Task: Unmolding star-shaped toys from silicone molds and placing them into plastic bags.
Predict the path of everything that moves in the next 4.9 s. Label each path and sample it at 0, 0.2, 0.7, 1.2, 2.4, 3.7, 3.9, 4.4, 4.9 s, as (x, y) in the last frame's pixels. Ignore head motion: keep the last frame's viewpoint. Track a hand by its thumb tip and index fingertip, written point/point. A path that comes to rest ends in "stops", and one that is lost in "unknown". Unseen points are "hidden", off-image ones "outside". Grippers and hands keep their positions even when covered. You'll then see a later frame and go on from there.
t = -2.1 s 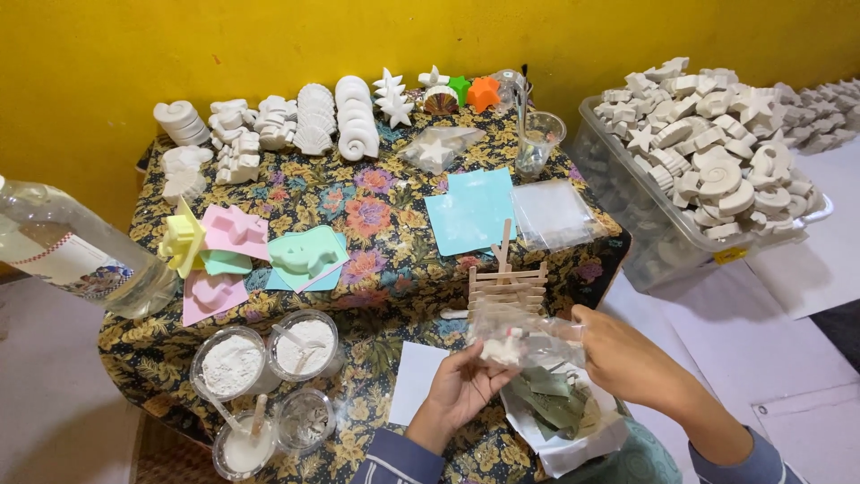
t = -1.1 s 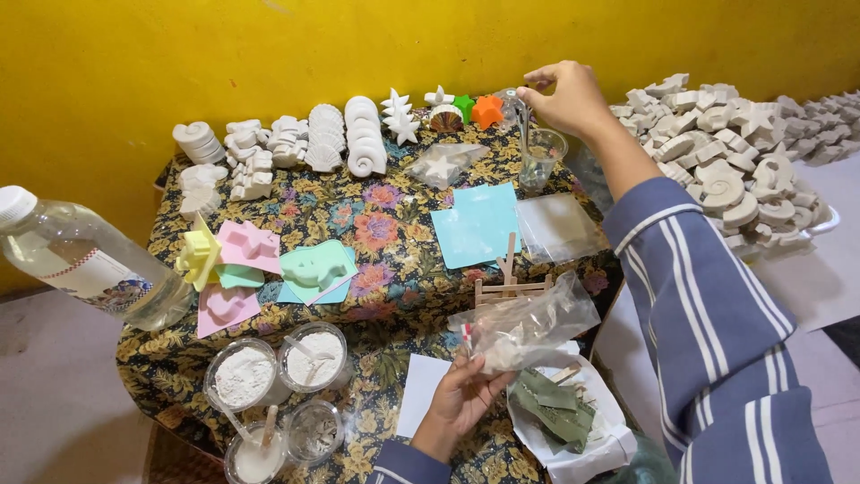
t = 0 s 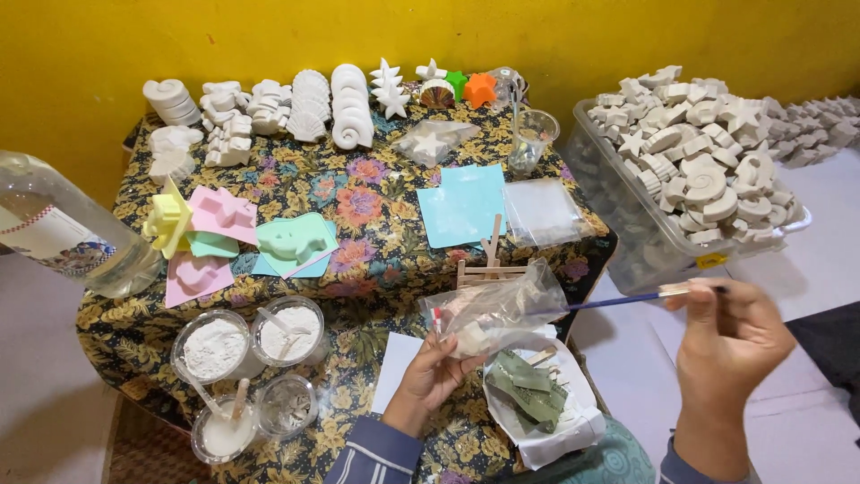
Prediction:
clear plastic bag with plaster toy: (494, 312) (498, 311) (508, 319) (509, 330) (502, 330) (507, 354) (505, 359) (507, 360) (473, 355)
thin blue paintbrush: (625, 298) (572, 317) (542, 316) (521, 319) (492, 333) (495, 363) (496, 369) (494, 367) (467, 363)
left hand: (458, 345)/(446, 314) (461, 344)/(453, 313) (469, 347)/(461, 314) (469, 348)/(469, 317) (458, 323)/(465, 329) (495, 332)/(497, 330) (493, 319)/(495, 332) (510, 341)/(495, 355) (461, 328)/(445, 339)
right hand: (698, 286)/(696, 286) (637, 306)/(642, 302) (607, 326)/(615, 322) (582, 329)/(592, 327) (552, 355)/(561, 362) (496, 359)/(486, 351) (500, 356)/(488, 368) (508, 355)/(497, 372) (496, 354)/(477, 347)

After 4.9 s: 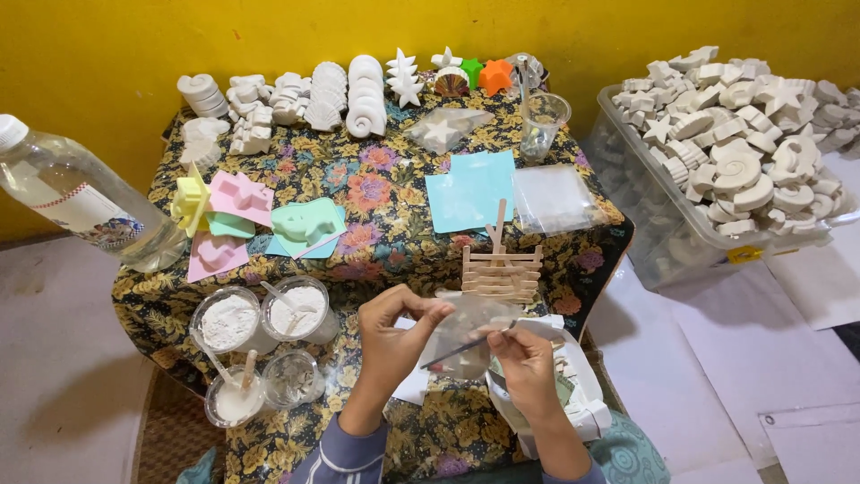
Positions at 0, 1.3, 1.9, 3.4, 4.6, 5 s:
clear plastic bag with plaster toy: (466, 336) (455, 346) (448, 336) (445, 350) (444, 356) (439, 247)
thin blue paintbrush: (465, 347) hidden hidden hidden (437, 358) (436, 241)
left hand: (450, 306)/(435, 317) (436, 348)/(434, 356) (412, 341)/(398, 335) (431, 326)/(435, 328) (431, 337)/(428, 346) (387, 368)/(388, 362)
right hand: (491, 337)/(475, 331) (493, 332)/(481, 319) (485, 329)/(493, 315) (452, 356)/(448, 346) (455, 344)/(442, 349) (453, 212)/(439, 218)

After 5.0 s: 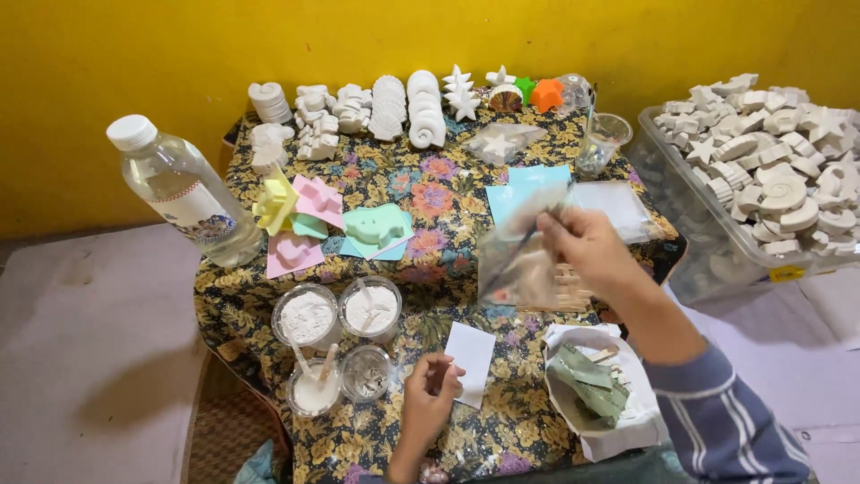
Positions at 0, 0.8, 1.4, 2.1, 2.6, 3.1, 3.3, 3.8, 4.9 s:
clear plastic bag with plaster toy: (519, 255) (479, 131) (476, 139) (485, 137) stops
thin blue paintbrush: (519, 250) (472, 132) hidden hidden hidden hidden hidden hidden hidden
mint green silicone mold: (376, 229) (376, 229) (376, 229) (373, 229) (376, 228) (399, 230) (432, 238) (471, 362) (511, 342)
light blue square sheet: (371, 251) (371, 251) (371, 251) (371, 251) (373, 254) (394, 261) (430, 269) (494, 398) (453, 340)
left hand: (456, 369)/(454, 363) (451, 368)/(447, 363) (446, 371)/(446, 366) (447, 375)/(448, 371) (446, 374)/(449, 373) (443, 372)/(446, 373) (444, 372)/(447, 374) (440, 381)/(447, 375) (428, 354)/(440, 352)
right hand: (539, 224)/(520, 228) (499, 107)/(510, 114) (500, 114)/(524, 121) (366, 236)/(388, 200) (368, 237)/(398, 195) (391, 236)/(425, 207) (428, 244)/(460, 203) (482, 368)/(490, 327) (544, 336)/(504, 324)

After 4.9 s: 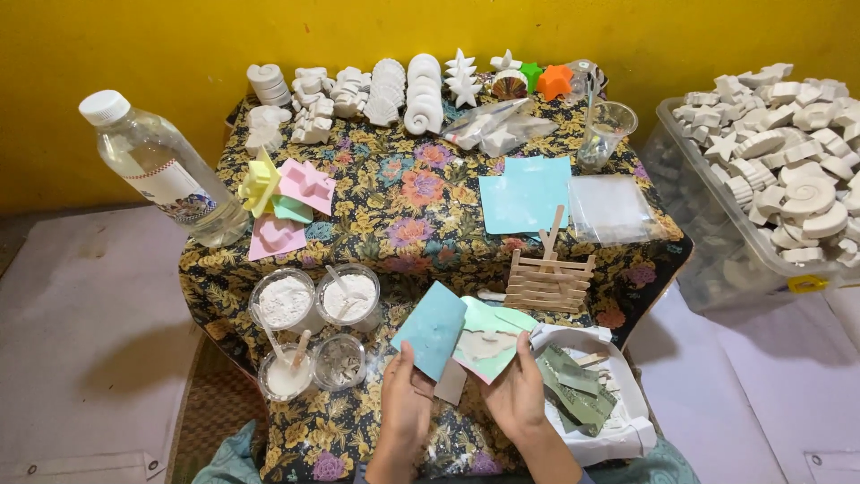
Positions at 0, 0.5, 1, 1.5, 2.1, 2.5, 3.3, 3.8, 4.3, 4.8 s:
mint green silicone mold: (492, 337) (526, 337) (517, 345) (566, 318) (565, 331) (561, 333) (557, 337) (562, 353) (572, 356) (575, 361)
light blue square sheet: (430, 331) (462, 356) stops
off-white plaster toy cast: (485, 346) (524, 350) (520, 357) (572, 320) (575, 337) (572, 340) (567, 342) (572, 359) (583, 364) (587, 368)
left hand: (402, 344)/(418, 343) (437, 345)/(433, 321) (481, 344)/(493, 365) (550, 315)/(552, 330) (555, 320)/(552, 333) (551, 321)/(552, 331) (547, 322)/(545, 336) (561, 329)/(559, 331) (566, 329)/(564, 335) (569, 330)/(564, 341)
right hand: (525, 333)/(487, 318) (523, 345)/(530, 337) (505, 361)/(519, 346) (592, 332)/(590, 322) (594, 327)/(594, 335) (597, 327)/(600, 339) (590, 332)/(589, 342) (580, 338)/(584, 351) (596, 329)/(597, 342) (598, 327)/(598, 342)

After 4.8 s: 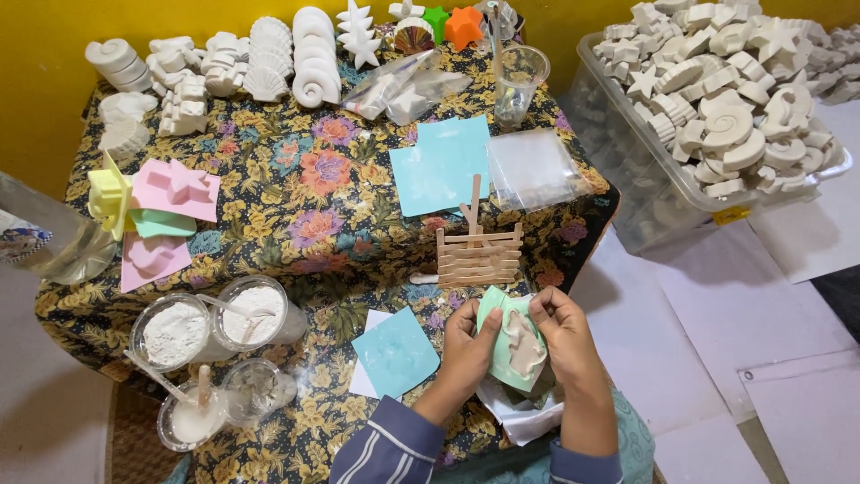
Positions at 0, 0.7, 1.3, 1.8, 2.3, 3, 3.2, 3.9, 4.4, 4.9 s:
mint green silicone mold: (512, 339) (506, 340) (492, 333) (505, 321) (504, 321) (497, 321) (500, 316) (502, 322) (517, 302) (509, 302)
off-white plaster toy cast: (524, 346) (518, 345) (503, 337) (517, 328) (517, 328) (512, 327) (517, 319) (517, 341) (529, 323) (518, 325)
left hand: (501, 310)/(497, 322) (493, 307)/(490, 319) (478, 302)/(477, 319) (494, 314)/(487, 328) (488, 312)/(484, 328) (481, 308)/(471, 330) (501, 306)/(489, 319) (495, 314)/(488, 329) (497, 319)/(483, 342) (483, 307)/(484, 326)
right hand: (532, 300)/(533, 315) (523, 300)/(525, 313) (499, 335)/(501, 288) (516, 326)/(529, 287) (517, 326)/(535, 294) (513, 335)/(512, 295) (516, 334)/(519, 286) (506, 351)/(504, 321) (527, 322)/(529, 298) (508, 333)/(516, 308)

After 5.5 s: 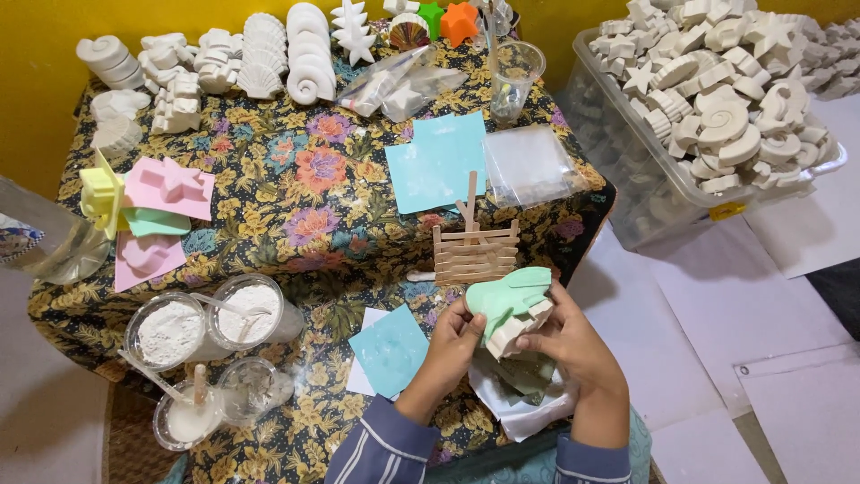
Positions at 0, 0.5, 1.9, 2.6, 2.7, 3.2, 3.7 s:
mint green silicone mold: (508, 304) (498, 316) (495, 336) (511, 330) (512, 329) (516, 326) (443, 336)
off-white plaster toy cast: (519, 329) (506, 343) (552, 338) (572, 330) (576, 326) (566, 328) (558, 325)
left hand: (487, 313)/(491, 321) (487, 315)/(485, 322) (474, 324)/(491, 308) (501, 334)/(500, 304) (511, 338)/(500, 304) (496, 347)/(507, 331) (427, 338)/(429, 323)
right hand: (508, 348)/(522, 284) (513, 360)/(491, 314) (526, 328)/(512, 298) (535, 332)/(548, 328) (537, 322)/(556, 326) (526, 346)/(533, 314) (546, 323)/(548, 271)

